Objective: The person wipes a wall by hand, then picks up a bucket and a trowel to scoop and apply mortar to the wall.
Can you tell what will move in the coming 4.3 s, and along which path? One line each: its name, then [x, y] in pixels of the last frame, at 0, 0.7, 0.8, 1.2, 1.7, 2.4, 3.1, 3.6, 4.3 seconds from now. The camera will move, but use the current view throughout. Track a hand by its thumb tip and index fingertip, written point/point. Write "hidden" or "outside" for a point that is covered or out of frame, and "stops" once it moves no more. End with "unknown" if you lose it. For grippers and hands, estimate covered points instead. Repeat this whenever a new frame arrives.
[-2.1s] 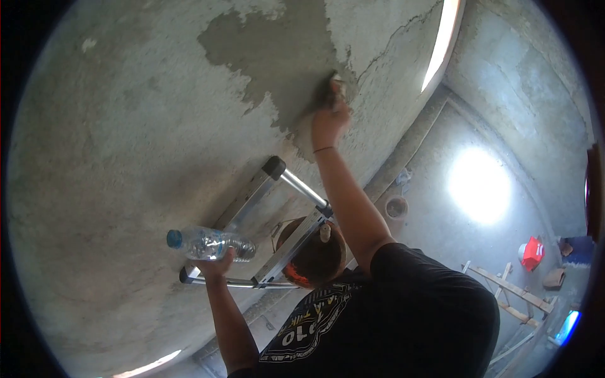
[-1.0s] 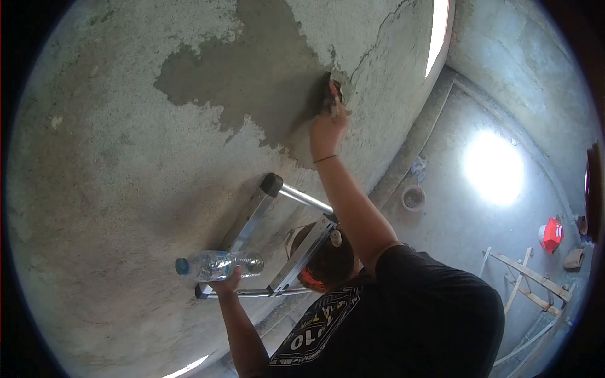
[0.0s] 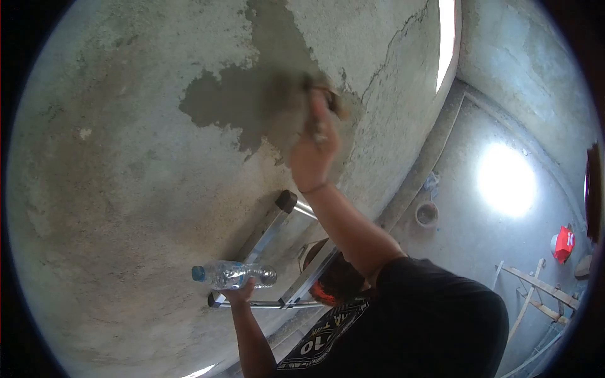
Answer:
crumpled brown wiping pad: [323, 99] [320, 101] [300, 70] [347, 134] [271, 145] [340, 128] [327, 97] [331, 191] [312, 226]
clear water bottle with blue cap: [233, 276] [236, 277] [236, 277] [235, 275] [233, 278] [235, 278] [237, 275] [239, 271] [236, 263]
left hand: [253, 280]/[220, 266] [257, 283]/[225, 266] [258, 280]/[225, 265] [255, 278]/[224, 267] [254, 283]/[226, 267] [256, 281]/[234, 268] [260, 279]/[236, 267] [263, 278]/[242, 263] [256, 275]/[233, 261]
right hand: [296, 118]/[302, 96] [309, 105]/[316, 81] [281, 85]/[282, 56] [333, 137]/[337, 119] [287, 161]/[277, 142] [319, 145]/[321, 125] [312, 114]/[312, 88] [318, 212]/[316, 193] [317, 239]/[298, 236]

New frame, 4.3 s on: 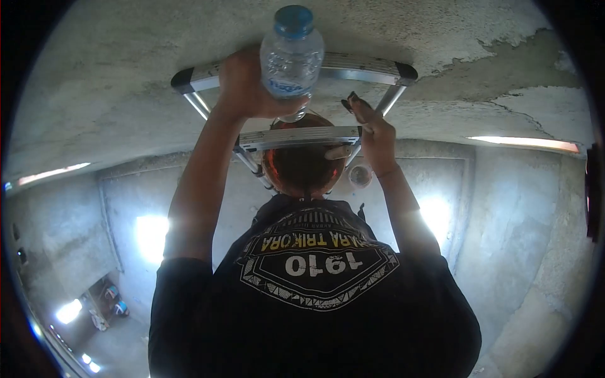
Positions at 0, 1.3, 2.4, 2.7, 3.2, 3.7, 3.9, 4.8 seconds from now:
crumpled brown wiping pad: [355, 106] [342, 130] stops
clear water bottle with blue cap: [291, 61] [293, 64] [263, 72] [272, 68] [258, 123] [254, 116] [251, 115] [247, 114]
left hand: [300, 98]/[290, 56] [301, 99]/[292, 61] [280, 100]/[258, 50] [288, 99]/[275, 55] [274, 149]/[265, 119] [269, 129]/[254, 116] [269, 127]/[253, 113] [257, 150]/[230, 138]
right hand: [363, 124]/[354, 104] [348, 134]/[352, 120] [489, 69]/[519, 76] [414, 106]/[443, 98] [371, 110]/[401, 95] [360, 112]/[401, 95] [359, 113]/[401, 96] [353, 115]/[401, 96]

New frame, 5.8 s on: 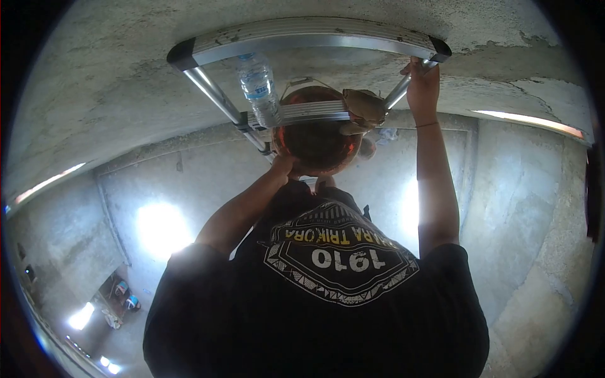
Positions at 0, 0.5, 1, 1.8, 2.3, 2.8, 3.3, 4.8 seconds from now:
mortar-stained orange bucket: [318, 133] [321, 149] [341, 172] [422, 153] [440, 135] [434, 130] [434, 134] [458, 138]
wooden-handled metal trowel: [348, 129] [356, 136] [375, 179] [457, 185] [466, 151] [462, 151] [459, 154] [457, 166]
left hand: [298, 158]/[294, 156] [301, 175]/[297, 171] [310, 194]/[308, 190] [385, 159]/[383, 152] [400, 141]/[401, 131] [398, 127]/[396, 121] [402, 131]/[401, 124] [424, 137]/[426, 121]
right hand: [411, 56]/[411, 56] [412, 59]/[415, 59] [411, 62]/[415, 62] [410, 63]/[421, 69] [406, 62]/[419, 68] [407, 64]/[413, 65] [471, 164]/[485, 156] [462, 201]/[468, 192]

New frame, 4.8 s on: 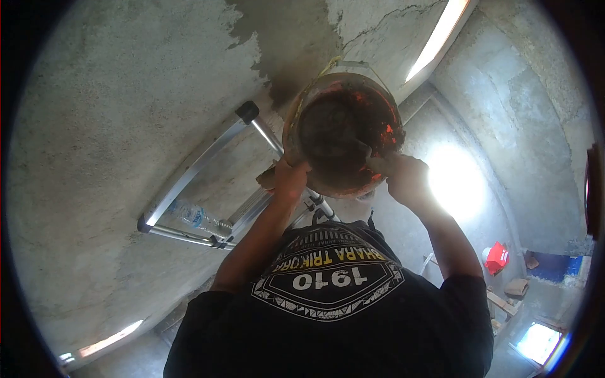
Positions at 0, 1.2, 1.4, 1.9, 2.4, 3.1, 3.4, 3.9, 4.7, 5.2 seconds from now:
mortar-stained orange bucket: [343, 134] [350, 155] [331, 153] [330, 155] [330, 162] [335, 156] [341, 156] [342, 163] [349, 145] [357, 138]
wooden-handled metal trowel: [364, 154] [371, 186] [353, 180] [354, 174] [353, 171] [362, 166] [364, 159] [362, 170] [352, 156] [354, 135]
left hand: [307, 166]/[304, 152] [320, 188]/[318, 177] [307, 191]/[304, 179] [303, 193]/[299, 179] [303, 194]/[298, 182] [307, 164]/[305, 162] [315, 156]/[311, 150] [318, 165]/[312, 153] [326, 157]/[316, 132] [323, 131]/[324, 114]
right hand: [391, 175]/[389, 163] [398, 191]/[395, 180] [389, 191]/[388, 179] [391, 176]/[391, 171] [386, 170]/[386, 167] [388, 169]/[391, 165] [390, 165]/[391, 161] [385, 178]/[384, 179] [379, 178]/[371, 166] [384, 168]/[380, 146]

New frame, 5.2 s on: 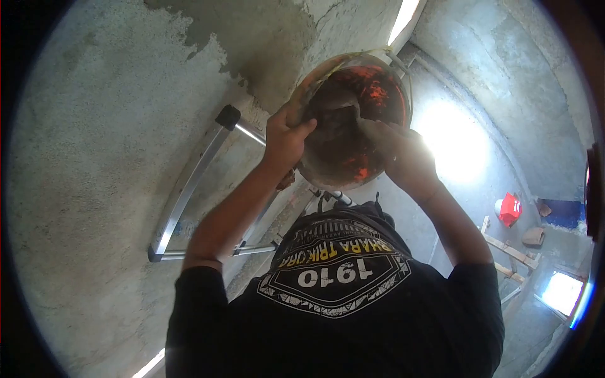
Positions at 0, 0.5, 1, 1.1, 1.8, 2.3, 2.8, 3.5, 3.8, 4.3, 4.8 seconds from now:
mortar-stained orange bucket: [350, 121] [344, 100] [338, 100] [342, 106] [350, 136] [348, 137] [346, 130] [343, 132] [343, 132] [343, 123] [341, 118]
wooden-handled metal trowel: [346, 118] [359, 129] [345, 122] [349, 128] [364, 161] [365, 155] [351, 157] [353, 131] [356, 130] [379, 124] [379, 110]
left hand: [312, 120]/[310, 102] [306, 94]/[309, 77] [302, 97]/[307, 78] [303, 103]/[309, 85] [314, 123]/[322, 110] [318, 129]/[329, 108] [317, 129]/[324, 108] [313, 126]/[320, 107] [314, 127]/[319, 112] [309, 119]/[313, 107] [307, 115]/[312, 102]
right hand: [384, 147]/[377, 124] [402, 146]/[384, 131] [380, 142]/[367, 120] [389, 151]/[374, 128] [396, 179]/[390, 164] [404, 169]/[403, 156] [375, 188]/[376, 180] [375, 172]/[380, 156] [384, 175]/[390, 160] [402, 171]/[412, 156] [414, 128]/[419, 116]

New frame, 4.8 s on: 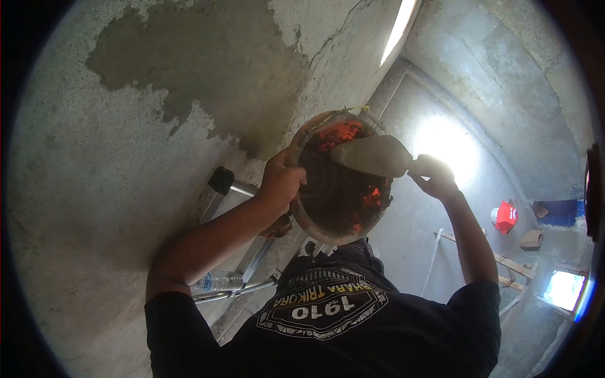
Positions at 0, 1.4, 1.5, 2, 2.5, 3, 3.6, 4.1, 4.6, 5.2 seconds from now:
wooden-handled metal trowel: [376, 157] [349, 42] [346, 38] [351, 14] [338, 55] [339, 26] [331, 45] [345, 53] [319, 28] [327, 27]
right hand: [412, 174]/[418, 162] [385, 54]/[389, 44] [385, 47]/[388, 35] [396, 32]/[396, 19] [374, 63]/[378, 53] [385, 35]/[385, 20] [374, 47]/[385, 37] [381, 58]/[397, 47] [377, 38]/[393, 30] [386, 42]/[402, 34]

